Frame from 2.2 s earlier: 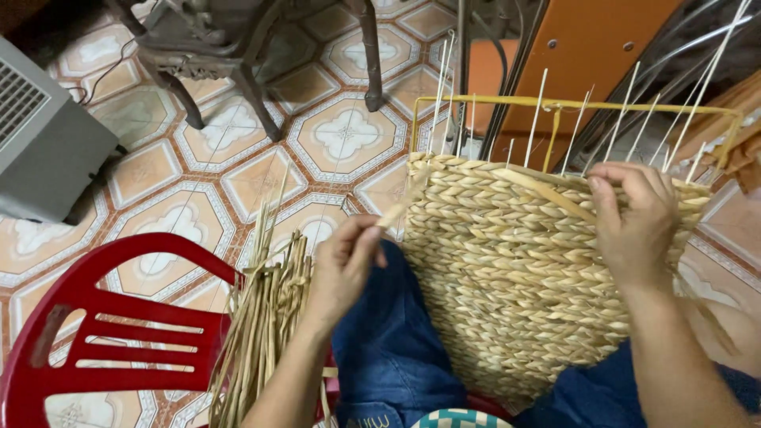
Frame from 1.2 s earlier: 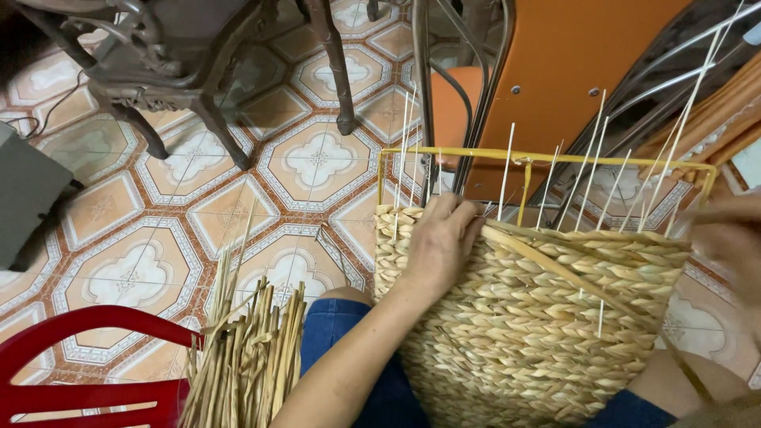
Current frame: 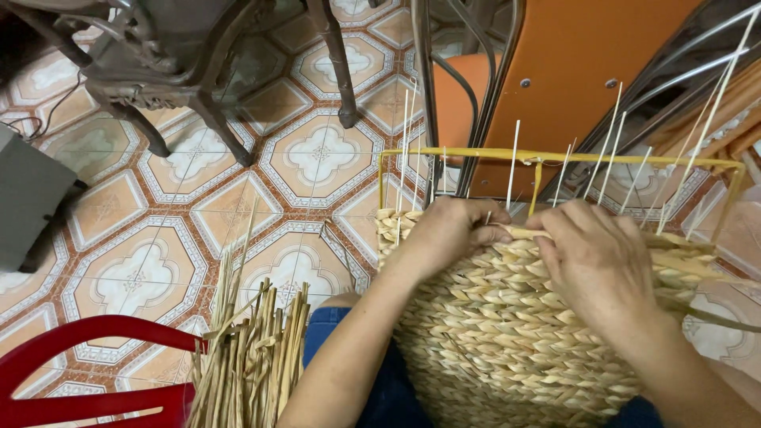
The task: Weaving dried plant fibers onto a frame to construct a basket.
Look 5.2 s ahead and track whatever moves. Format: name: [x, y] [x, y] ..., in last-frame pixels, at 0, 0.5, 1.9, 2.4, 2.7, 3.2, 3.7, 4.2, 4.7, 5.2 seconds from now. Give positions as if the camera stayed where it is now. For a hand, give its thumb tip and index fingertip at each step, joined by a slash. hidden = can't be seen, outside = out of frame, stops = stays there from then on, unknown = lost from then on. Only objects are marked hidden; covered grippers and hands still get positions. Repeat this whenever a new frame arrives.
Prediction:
long dried fiber strand: [654, 256] [612, 183] [536, 259] [562, 234] [660, 195] [646, 240] [500, 168] [503, 183] [546, 199] [620, 212]
left hand: [510, 237]/[509, 228] [493, 222]/[490, 226] [492, 217]/[488, 209] [541, 251]/[539, 246] [527, 235]/[512, 241] [517, 213]/[512, 205] [521, 219]/[517, 224] [510, 215]/[507, 212] [516, 225]/[514, 218] [515, 227]/[513, 221]
right hand: [535, 251]/[537, 239] [540, 222]/[549, 194] [542, 261]/[565, 248] [583, 249]/[574, 240] [550, 228]/[565, 219] [542, 215]/[538, 193] [552, 215]/[553, 207] [563, 222]/[563, 222] [575, 216]/[567, 215] [641, 226]/[621, 223]

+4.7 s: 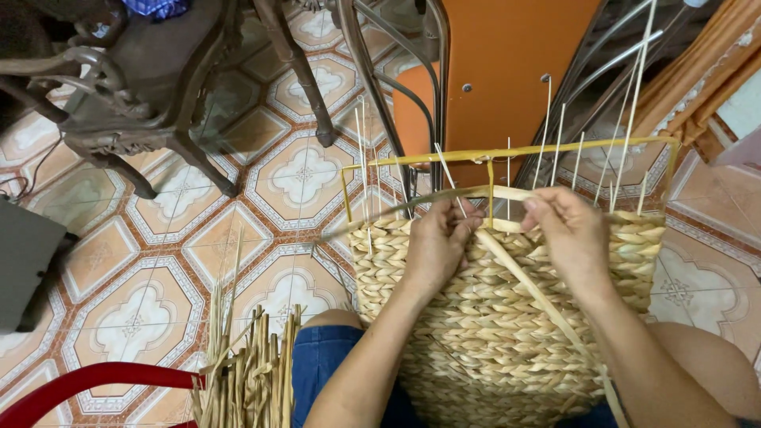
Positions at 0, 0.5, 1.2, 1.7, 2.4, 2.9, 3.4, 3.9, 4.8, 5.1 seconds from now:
long dried fiber strand: [499, 193] [566, 196] [592, 233] [574, 197] [532, 162] [544, 227] [537, 215] [581, 189] [545, 227] [559, 247]
left hand: [474, 221]/[472, 215] [473, 224]/[472, 218] [451, 227]/[453, 206] [493, 228]/[494, 215] [496, 212]/[498, 220] [506, 213]/[515, 208] [529, 222]/[516, 222] [508, 211]/[507, 218] [522, 220]/[508, 208] [527, 217]/[529, 221]
right hand: [530, 205]/[523, 205] [588, 206]/[571, 206] [721, 259]/[708, 252] [647, 233]/[612, 228] [517, 225]/[512, 227] [572, 247]/[589, 243] [555, 228]/[550, 209] [565, 198]/[556, 199] [560, 245]/[564, 231] [578, 270]/[577, 268]

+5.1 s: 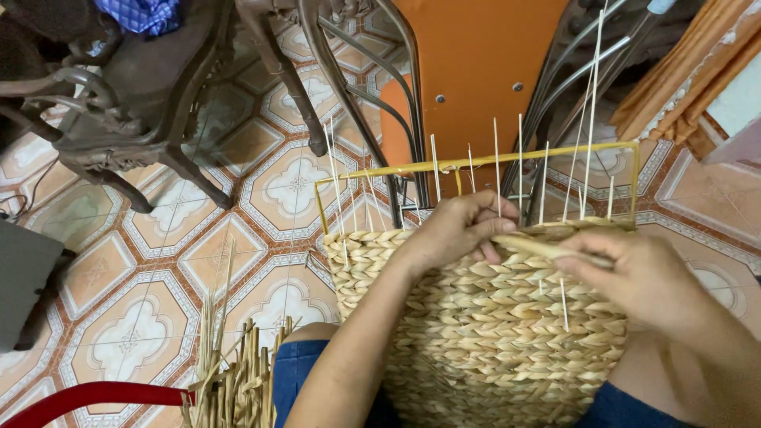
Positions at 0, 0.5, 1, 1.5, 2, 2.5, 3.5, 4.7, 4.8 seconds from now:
long dried fiber strand: [541, 246] [528, 224] [543, 229] [535, 241] [555, 222] [598, 236] [604, 232] [576, 221] [575, 221]
left hand: [507, 218]/[510, 221] [509, 218]/[511, 222] [524, 228]/[528, 228] [505, 213]/[510, 194] [544, 238]/[533, 234] [522, 213]/[523, 216] [532, 208]/[527, 204] [552, 216]/[559, 219] [546, 213]/[553, 218]
right hand: [561, 269]/[562, 267] [529, 219]/[515, 205] [571, 240]/[589, 231] [541, 266]/[543, 237] [574, 230]/[571, 215] [545, 210]/[537, 213] [565, 259]/[576, 248] [597, 229]/[612, 230] [598, 232]/[616, 239]

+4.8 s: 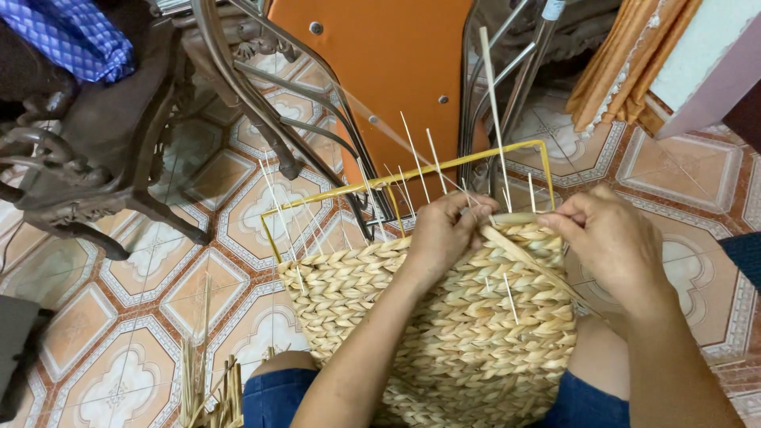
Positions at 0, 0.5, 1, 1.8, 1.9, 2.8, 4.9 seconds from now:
long dried fiber strand: [521, 219] [530, 224] [580, 180] [533, 218] [536, 216] [539, 186] hidden
left hand: [490, 215]/[499, 219] [499, 231]/[505, 214] [498, 216]/[492, 219] [504, 208]/[510, 214] [501, 208]/[507, 210] [524, 202]/[523, 205] outside
right hand: [544, 226]/[564, 230] [543, 260]/[546, 248] [517, 213]/[513, 216] [553, 221]/[560, 216] [555, 221]/[563, 219] [541, 209]/[534, 202] unknown

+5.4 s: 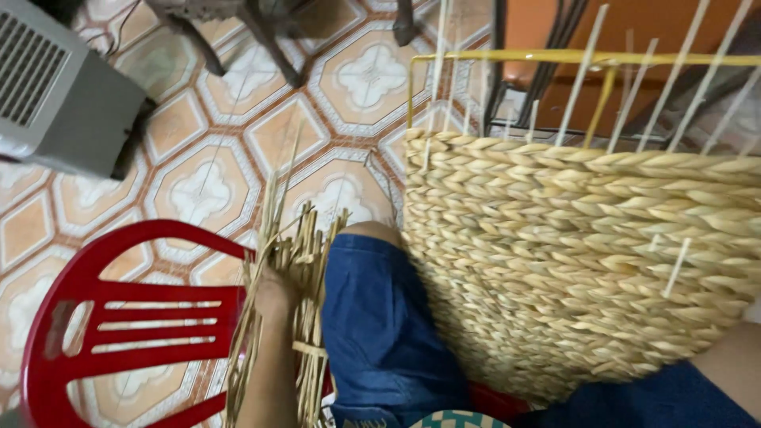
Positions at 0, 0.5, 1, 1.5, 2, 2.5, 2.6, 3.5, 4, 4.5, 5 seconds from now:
woven basket panel on yellow wire frame: hidden [573, 237] [594, 254] [596, 247] [560, 241] [558, 241] [559, 242] [561, 242] [547, 236] [544, 232] [553, 236]
flat pale dried fiber strand: hidden hidden [283, 200] outside outside outside outside outside outside outside outside
left hand: [304, 277]/[268, 275] [288, 266]/[272, 274] [297, 220]/[301, 215] outside outside outside outside outside outside outside outside

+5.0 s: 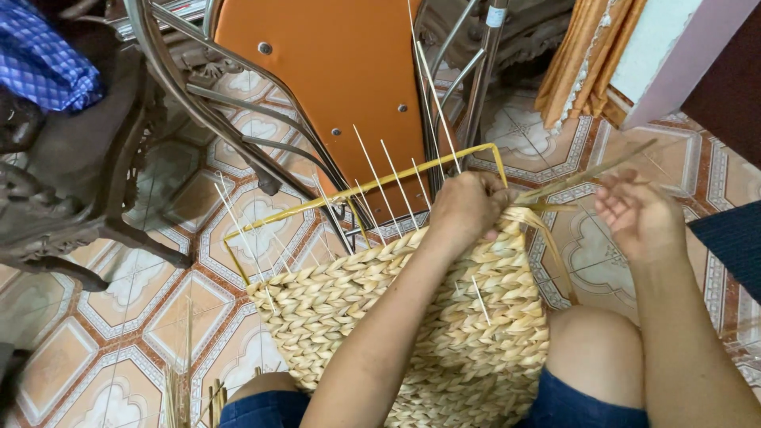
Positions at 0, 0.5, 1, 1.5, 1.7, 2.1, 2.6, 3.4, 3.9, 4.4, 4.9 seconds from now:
woven basket panel on yellow wire frame: [402, 307] [400, 298] [392, 311] [391, 314] [389, 308] [386, 305] [388, 306] [391, 307] [389, 308] [397, 300] [389, 297]
flat pale dried fiber strand: [577, 178] [567, 158] [562, 176] [567, 172] [562, 170] [569, 172] [586, 181] [572, 177] [567, 175] [557, 166] [557, 166]
large metal scissors: hidden hidden hidden hidden hidden [617, 298] [589, 280] [566, 271] [576, 267] [540, 181] [532, 193]
left hand: [519, 191]/[507, 204] [480, 186]/[474, 202] [479, 199]/[469, 218] [482, 194]/[476, 212] [481, 192]/[478, 205] [488, 194]/[484, 204] [507, 209]/[491, 211] [502, 211]/[492, 205] [499, 209]/[493, 199] [429, 166]/[415, 151] [425, 141]/[416, 141]
right hand: [621, 184]/[622, 173] [535, 289]/[530, 291] [574, 247]/[572, 251] [632, 278]/[632, 296] [514, 300]/[516, 285] [632, 346]/[610, 295] [599, 319]/[595, 278] [566, 303]/[569, 266] [574, 303]/[575, 264] [524, 211]/[533, 173] [522, 214]/[527, 185]

